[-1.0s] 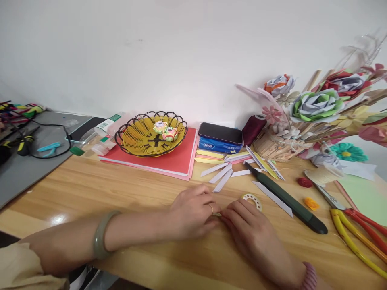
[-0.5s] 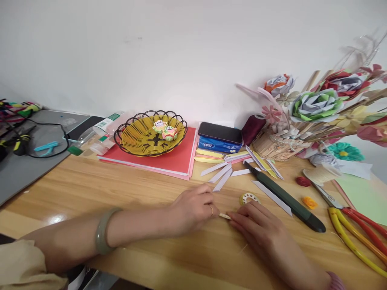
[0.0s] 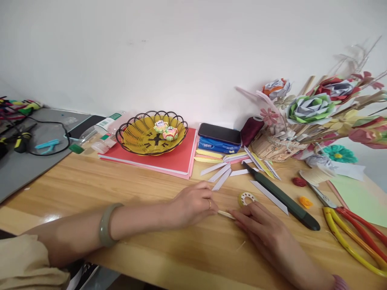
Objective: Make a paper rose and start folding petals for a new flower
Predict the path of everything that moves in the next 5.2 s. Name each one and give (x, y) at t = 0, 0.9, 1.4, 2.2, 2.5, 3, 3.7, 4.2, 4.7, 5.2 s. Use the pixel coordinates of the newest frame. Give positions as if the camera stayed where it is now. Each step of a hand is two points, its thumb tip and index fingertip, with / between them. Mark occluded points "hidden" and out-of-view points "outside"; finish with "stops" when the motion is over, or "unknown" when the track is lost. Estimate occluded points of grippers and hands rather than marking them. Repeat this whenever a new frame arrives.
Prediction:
stack of multicolored folded paper strips: (224, 213) (218, 208) (220, 209) (224, 212) (223, 211) (222, 211) (228, 216) (229, 219) (226, 217) (225, 216)
left hand: (220, 210)/(217, 211) (208, 204)/(205, 199) (205, 204)/(206, 199) (205, 204)/(209, 200) (205, 208)/(211, 201) (217, 216)/(217, 196) (218, 211)/(224, 203) (219, 216)/(223, 218) (218, 218)/(219, 216) (217, 217)/(218, 216)
right hand: (239, 222)/(229, 218) (247, 233)/(233, 211) (246, 235)/(234, 210) (250, 222)/(247, 208) (255, 240)/(242, 206) (251, 242)/(237, 214) (252, 229)/(238, 226) (252, 226)/(235, 220) (251, 231)/(231, 212) (237, 222)/(228, 221)

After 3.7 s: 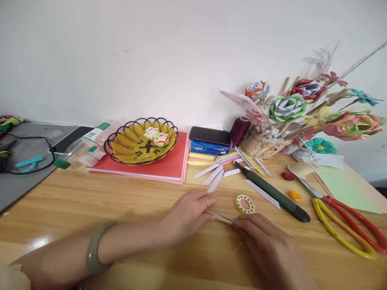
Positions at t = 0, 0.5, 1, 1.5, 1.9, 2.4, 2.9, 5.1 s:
stack of multicolored folded paper strips: (223, 217) (223, 221) (221, 219) (220, 217) (217, 218) (214, 220) (211, 203) (209, 206)
left hand: (213, 214)/(218, 205) (215, 219)/(219, 220) (213, 221)/(214, 219) (213, 220)/(213, 218) (226, 252)/(215, 232) (210, 226)/(213, 224) (211, 206)/(211, 205) (205, 203)/(206, 194)
right hand: (246, 229)/(233, 227) (246, 226)/(230, 221) (245, 231)/(225, 214) (231, 224)/(223, 223) (243, 242)/(219, 238) (223, 217)/(215, 225) (226, 209)/(216, 208) unknown

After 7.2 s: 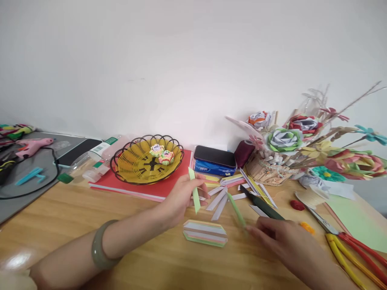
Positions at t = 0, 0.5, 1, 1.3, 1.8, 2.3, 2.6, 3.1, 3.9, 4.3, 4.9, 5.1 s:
light green folded paper strip: (195, 190) (190, 190) (188, 186) (191, 188) (191, 193) (195, 193) (204, 181) (207, 179) (203, 187) (203, 189) (207, 182) (217, 169)
light green folded paper strip: (237, 212) (241, 221) stops
yellow folded paper strip: (210, 185) (209, 184) (207, 177) (216, 179) (212, 185) (216, 185) (219, 190) stops
pink folded paper strip: hidden hidden hidden hidden hidden (214, 174) (215, 168) (210, 172) (211, 176) (205, 180) (206, 174) (215, 164)
left hand: (205, 182)/(204, 180) (201, 175)/(198, 182) (198, 168)/(197, 181) (202, 170)/(201, 182) (201, 169)/(202, 183) (210, 177)/(206, 186) (208, 161)/(212, 170) (204, 156)/(213, 167) (205, 165)/(206, 171) (201, 161)/(209, 165) (207, 159)/(212, 169) (222, 163)/(225, 164)
right hand: (249, 220)/(265, 239) (219, 181)/(217, 187) (217, 178)/(216, 183) (223, 182)/(225, 188) (215, 181)/(215, 176) (222, 174)/(224, 185) (221, 176)/(224, 185) (215, 185)/(212, 188) (214, 187)/(215, 190) (209, 196)/(205, 187) (209, 191)/(207, 191) (218, 182)/(217, 183)

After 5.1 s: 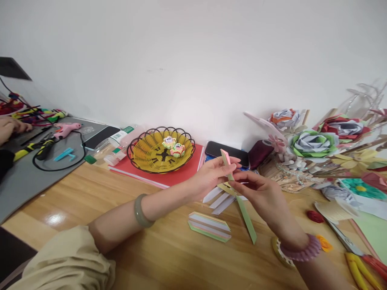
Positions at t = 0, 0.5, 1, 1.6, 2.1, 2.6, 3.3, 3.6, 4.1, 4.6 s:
light green folded paper strip: (228, 168) (216, 158) (216, 165) (216, 165) (216, 165) (216, 167) (225, 170) (226, 173) (229, 180) (236, 172)
pink folded paper strip: (227, 162) hidden hidden hidden hidden (219, 165) (226, 170) (228, 172) (230, 178) (237, 171)
white folded paper strip: hidden hidden hidden hidden (262, 188) (259, 182) (238, 172) (234, 174) (231, 179) (239, 173)
left hand: (235, 163)/(238, 164) (223, 150)/(229, 152) (225, 157)/(228, 159) (224, 159)/(228, 160) (225, 159)/(228, 161) (227, 158)/(228, 162) (226, 159)/(236, 153) (228, 159)/(235, 148) (232, 168)/(235, 156) (245, 166)/(250, 167)
right hand: (228, 181)/(227, 181) (257, 174)/(254, 175) (255, 185)/(244, 183) (267, 174)/(260, 174) (275, 190)/(280, 199) (263, 185)/(268, 187) (235, 177)/(238, 181) (231, 180)/(231, 182) (232, 178)/(223, 181) (238, 178)/(235, 188)

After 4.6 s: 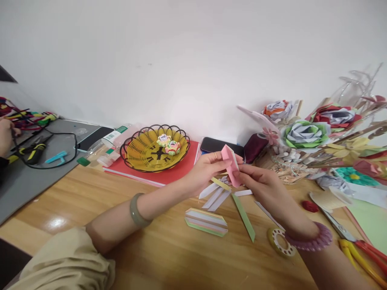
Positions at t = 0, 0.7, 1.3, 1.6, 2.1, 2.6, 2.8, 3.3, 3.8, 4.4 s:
light green folded paper strip: (230, 167) (235, 161) (220, 144) (222, 150) (222, 154) (215, 146) (215, 145) (222, 156) (228, 158) (225, 155)
pink folded paper strip: (231, 166) (236, 159) (221, 144) (222, 150) (222, 154) (216, 145) (216, 144) (223, 155) (226, 157) (225, 155)
white folded paper strip: (207, 191) (207, 191) (207, 191) (207, 191) (207, 189) (209, 187) (210, 181) (234, 155) (229, 159) (221, 154)
white folded paper strip: (213, 198) (213, 198) (213, 198) (213, 198) (213, 198) (214, 197) (203, 209) stops
left hand: (237, 160)/(243, 161) (240, 162)/(249, 162) (222, 140)/(229, 141) (224, 145)/(230, 147) (228, 152)/(231, 153) (221, 145)/(225, 143) (220, 143)/(225, 142) (228, 154)/(229, 155) (233, 160)/(234, 161) (233, 159)/(237, 157)
right hand: (232, 172)/(230, 183) (236, 169)/(230, 176) (253, 170)/(251, 175) (253, 174)/(248, 176) (220, 193)/(208, 190) (216, 184)/(216, 186) (218, 180)/(219, 184) (241, 164)/(238, 159) (234, 171)/(230, 159) (237, 169)/(227, 156)

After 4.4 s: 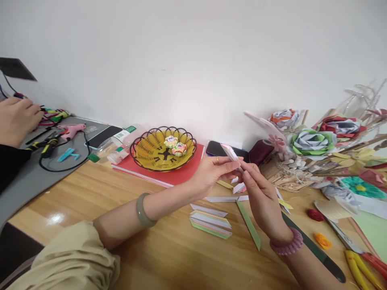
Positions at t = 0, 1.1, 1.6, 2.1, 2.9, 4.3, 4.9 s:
light green folded paper strip: (233, 158) (248, 242) (247, 247) (248, 248) hidden (208, 242) (213, 244)
pink folded paper strip: (233, 158) (248, 242) (247, 247) (248, 248) hidden (208, 242) (213, 244)
white folded paper strip: (233, 156) (253, 258) (251, 262) (249, 262) hidden (206, 250) (211, 251)
left hand: (242, 163)/(245, 160) (252, 252)/(251, 259) (250, 261)/(258, 269) (250, 265)/(255, 269) outside (209, 234)/(212, 242) (213, 246)/(218, 247)
right hand: (244, 173)/(235, 159) (259, 256)/(245, 228) outside/(301, 266) unknown

